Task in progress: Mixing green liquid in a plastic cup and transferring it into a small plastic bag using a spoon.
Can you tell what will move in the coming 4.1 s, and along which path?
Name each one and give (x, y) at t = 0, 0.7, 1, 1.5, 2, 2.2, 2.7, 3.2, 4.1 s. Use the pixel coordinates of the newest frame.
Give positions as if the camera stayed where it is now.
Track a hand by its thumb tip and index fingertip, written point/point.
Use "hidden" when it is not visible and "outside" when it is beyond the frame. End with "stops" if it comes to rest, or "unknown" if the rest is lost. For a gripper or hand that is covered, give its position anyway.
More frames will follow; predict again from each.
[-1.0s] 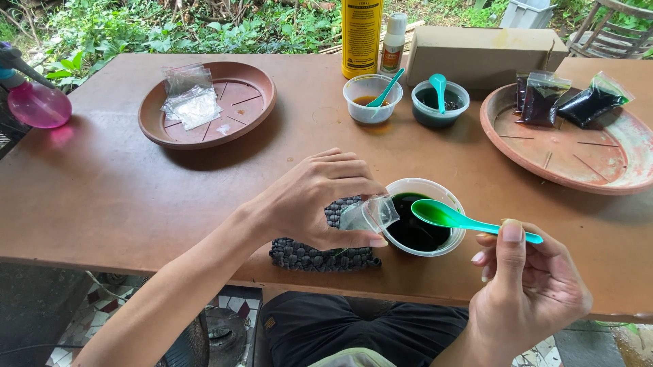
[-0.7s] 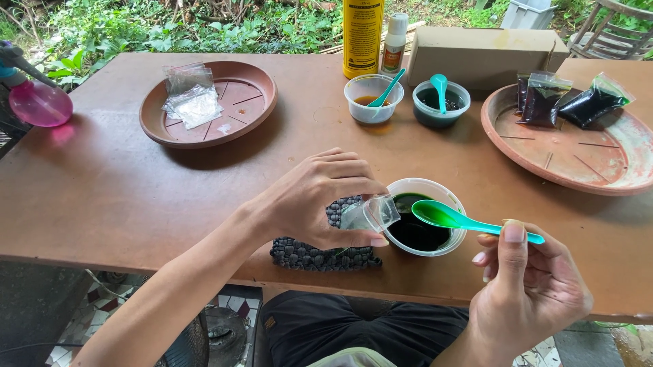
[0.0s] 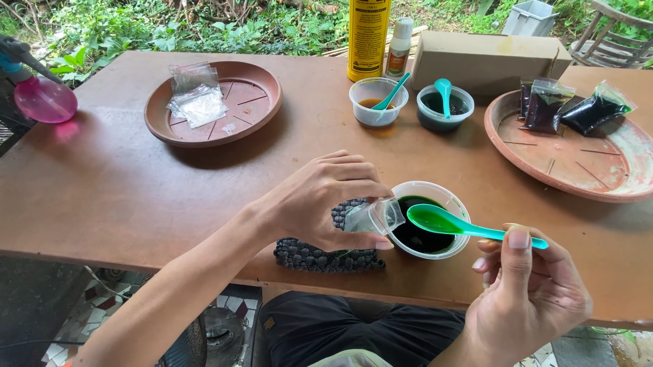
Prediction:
teal plastic spoon: (462, 227) (419, 222) (452, 227) (459, 224) (452, 225) (452, 225) (465, 223) stops
right hand: (521, 229)/(509, 232) (439, 228)/(451, 220) (499, 236)/(498, 229) (498, 222)/(498, 227) (485, 220)/(486, 224) (486, 219)/(487, 223) (516, 223)/(509, 227) (521, 227)/(509, 230) (513, 237)/(511, 232)

